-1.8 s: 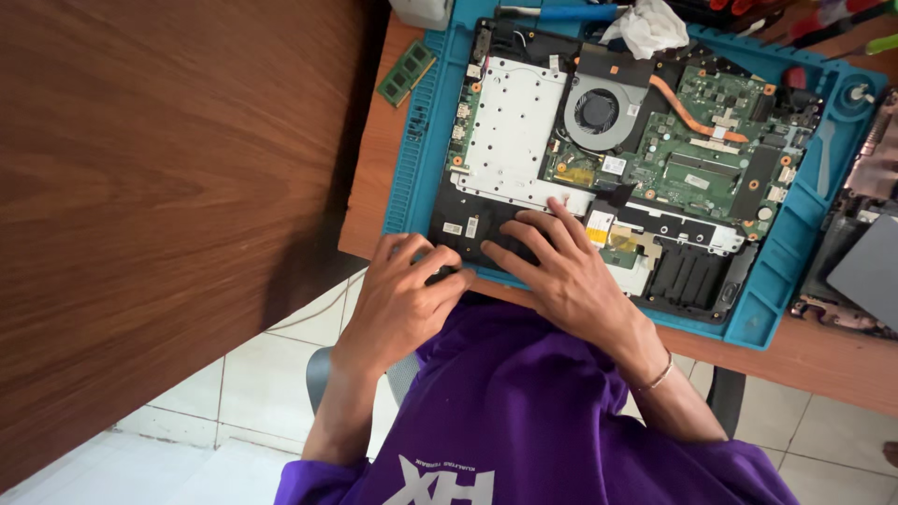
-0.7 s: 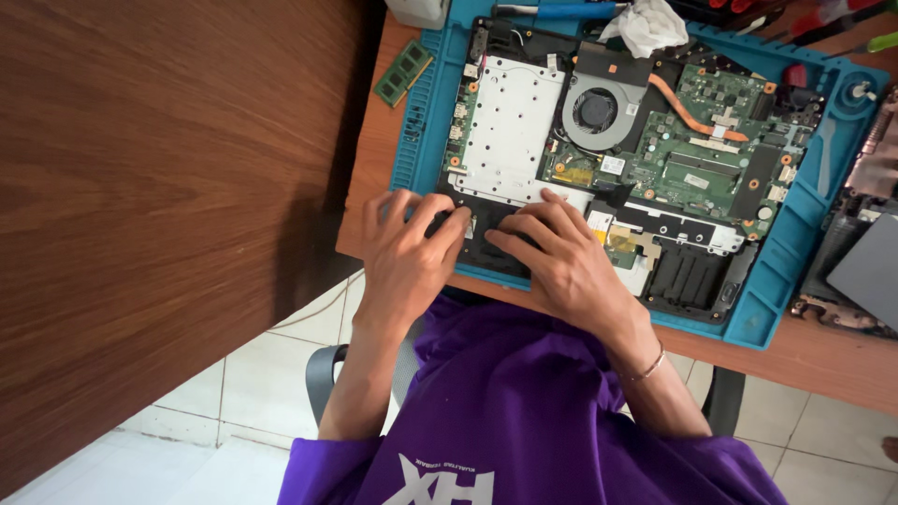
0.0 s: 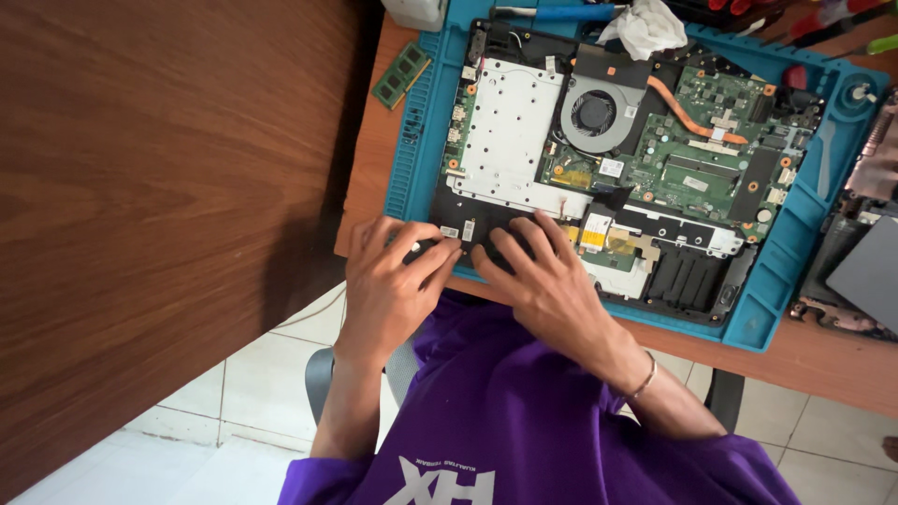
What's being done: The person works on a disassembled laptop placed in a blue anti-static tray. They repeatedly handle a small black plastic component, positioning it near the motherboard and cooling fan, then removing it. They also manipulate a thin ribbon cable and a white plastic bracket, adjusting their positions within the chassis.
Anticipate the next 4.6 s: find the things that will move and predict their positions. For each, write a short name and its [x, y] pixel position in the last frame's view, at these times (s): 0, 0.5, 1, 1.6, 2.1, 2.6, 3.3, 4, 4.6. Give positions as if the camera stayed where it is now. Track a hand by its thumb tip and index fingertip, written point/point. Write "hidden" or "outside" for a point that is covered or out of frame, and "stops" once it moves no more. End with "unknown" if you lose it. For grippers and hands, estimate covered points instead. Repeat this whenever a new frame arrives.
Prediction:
small black plastic component with thin wire: [420, 250] [399, 242] [430, 226] [436, 230] hidden hidden [412, 230] [406, 252] [401, 270]
left hand: [457, 254]/[456, 242] [448, 250]/[447, 242] [456, 229]/[456, 213] [468, 250]/[479, 230] [460, 256]/[476, 253] [458, 250]/[474, 245] [467, 253]/[472, 248] [455, 261]/[471, 259] [468, 277]/[475, 269]
right hand: [517, 280]/[481, 247] [530, 276]/[494, 238] [523, 278]/[493, 241] [507, 290]/[500, 239] [536, 266]/[499, 225] [534, 268]/[497, 227] [537, 265]/[498, 230] [522, 275]/[498, 234] [519, 279]/[501, 237]

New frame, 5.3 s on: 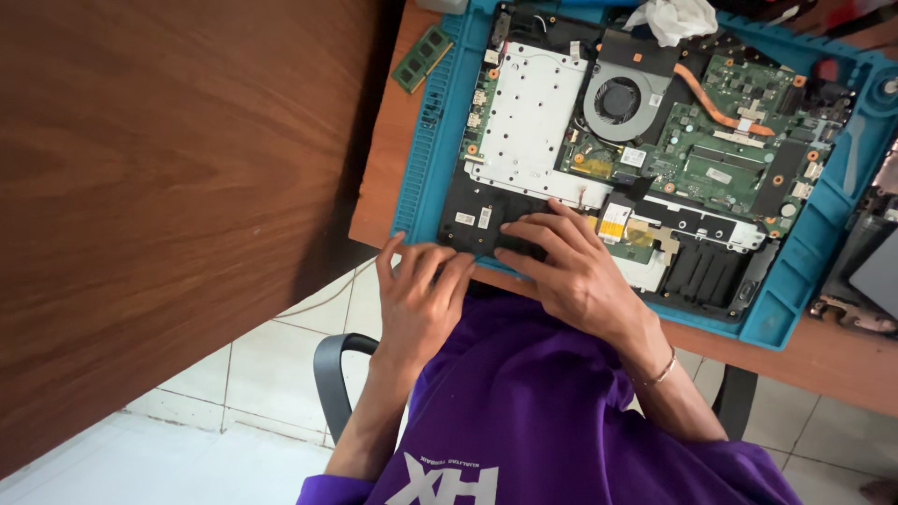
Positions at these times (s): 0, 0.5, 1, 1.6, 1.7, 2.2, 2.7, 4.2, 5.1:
small black plastic component with thin wire: [397, 261] [402, 264] [428, 246] [463, 222] [462, 222] [467, 214] [465, 199] [430, 222] [426, 258]
left hand: [471, 265]/[469, 257] [471, 272]/[469, 265] [465, 263]/[465, 252] [469, 225]/[467, 211] [469, 224]/[465, 211] [473, 217]/[473, 205] [472, 204]/[479, 189] [427, 217]/[435, 205] [420, 256]/[430, 246]

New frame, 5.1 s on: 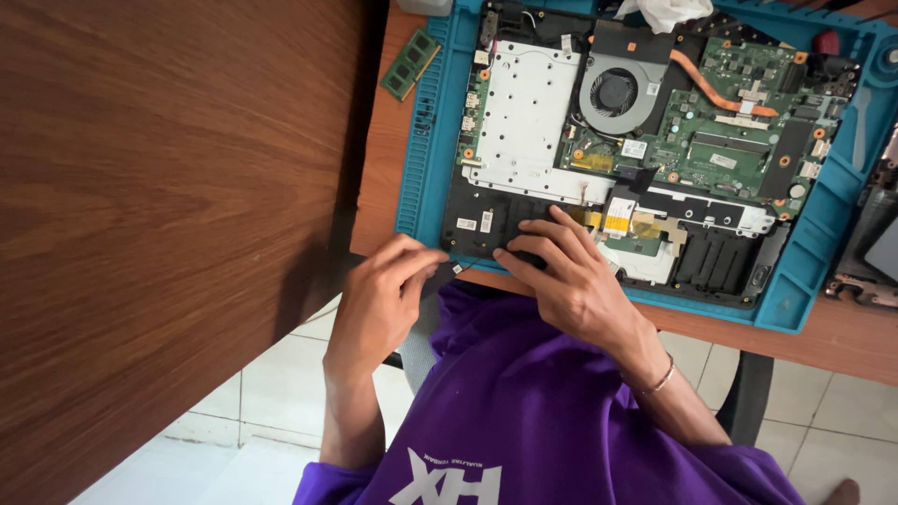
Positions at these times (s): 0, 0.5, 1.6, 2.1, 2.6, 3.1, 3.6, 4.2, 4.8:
small black plastic component with thin wire: [438, 267] [442, 276] [437, 268] [440, 263] [439, 264] [438, 266] [437, 268] [462, 246] [488, 223]
left hand: [432, 265]/[441, 254] [433, 272]/[446, 262] [431, 266]/[438, 257] [459, 267]/[452, 248] [459, 276]/[466, 259] [470, 284]/[475, 266] [464, 278]/[474, 258] [468, 250]/[476, 232] [494, 226]/[493, 217]

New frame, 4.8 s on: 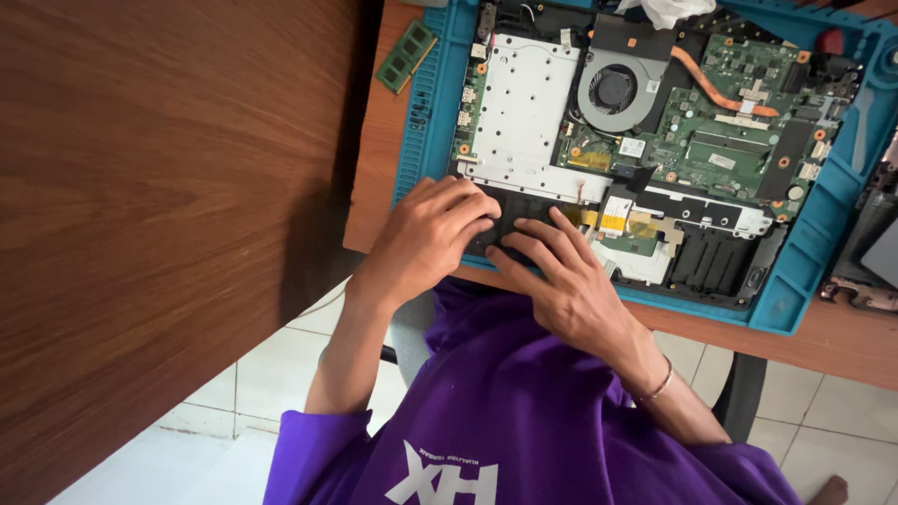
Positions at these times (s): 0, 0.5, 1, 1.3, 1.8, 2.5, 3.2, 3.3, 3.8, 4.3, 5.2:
small black plastic component with thin wire: [485, 219] [474, 229] [445, 261] [448, 267] [438, 251] [441, 240] [451, 224] [459, 213] [459, 212] [433, 205] [428, 179]
left hand: [492, 222]/[491, 213] [476, 236]/[478, 226] [471, 279]/[474, 266] [474, 283]/[476, 274] [462, 266]/[468, 251] [470, 247]/[470, 236] [467, 226]/[467, 208] [476, 218]/[475, 200] [485, 218]/[482, 202] [461, 200]/[449, 177] [437, 181]/[430, 154]
right hand: [547, 284]/[494, 250] [537, 285]/[504, 250] [549, 271]/[515, 249] [543, 276]/[502, 254] [548, 284]/[499, 253] [550, 292]/[497, 253] [540, 286]/[487, 253] [539, 288]/[486, 253] [646, 268]/[620, 251] [714, 251]/[751, 213] [745, 261]/[792, 214]

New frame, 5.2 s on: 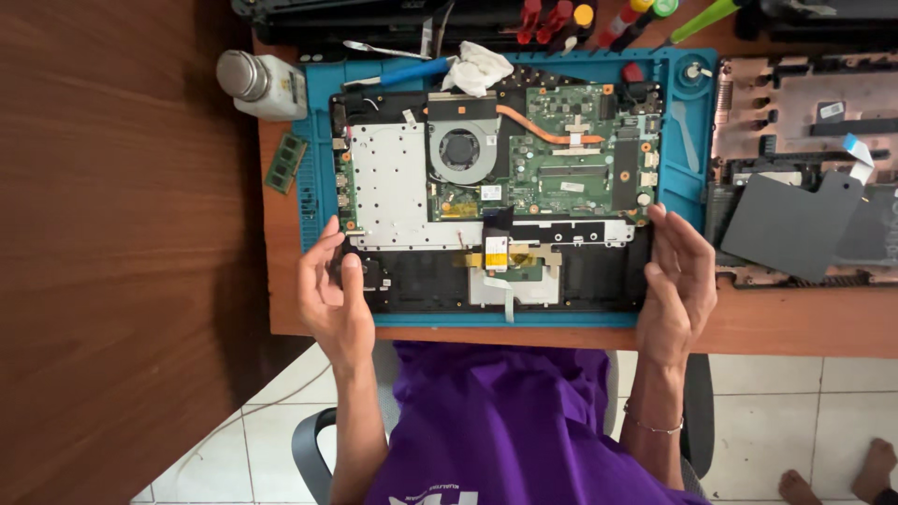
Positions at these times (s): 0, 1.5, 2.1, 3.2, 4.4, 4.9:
small black plastic component with thin wire: [344, 258] [362, 271] [362, 271] [373, 287] [347, 250] [356, 216]
left hand: [352, 258]/[340, 237] [466, 245]/[460, 242] [477, 247]/[471, 238] [391, 284]/[381, 276] [344, 244]/[346, 231] [444, 321]/[453, 317]
right hand: [649, 267]/[674, 216] [517, 239]/[504, 205] [535, 273]/[527, 267] [482, 243]/[481, 232] [487, 244]/[489, 238] [490, 245]/[490, 238]

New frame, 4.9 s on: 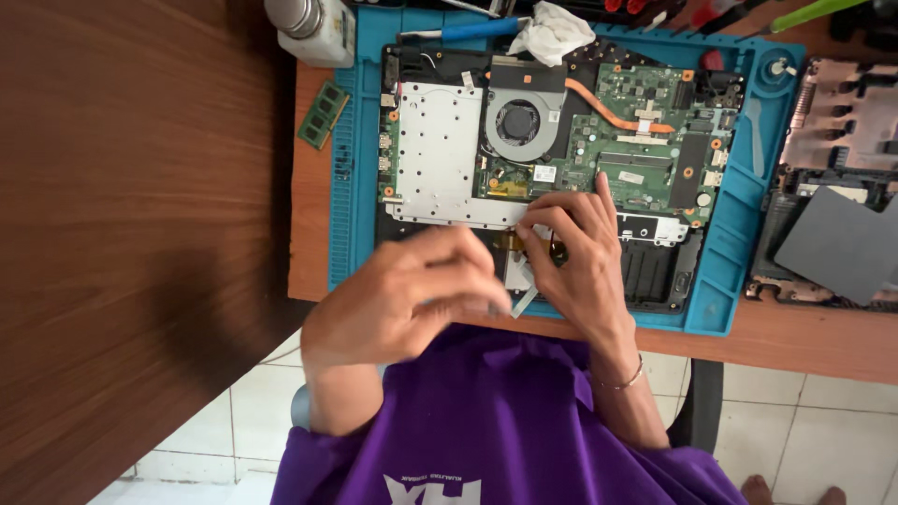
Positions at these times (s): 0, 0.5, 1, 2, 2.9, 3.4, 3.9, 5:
small black plastic component with thin wire: [406, 181] [420, 143] [391, 111] [413, 113] [466, 64] [452, 27] [455, 36] [452, 84]
left hand: [488, 308]/[501, 306] [412, 140]/[430, 133] [393, 103]/[397, 103] [409, 118]/[430, 97] [463, 59]/[476, 46] [441, 24]/[457, 13] [444, 32]/[462, 21] [485, 100]/[482, 49]
right hand: [527, 229]/[529, 222] [521, 217]/[527, 211] [527, 210]/[535, 202] [530, 211]/[526, 206] [522, 212]/[521, 204] [507, 211]/[515, 181] [513, 207]/[512, 177] [495, 216]/[494, 197]

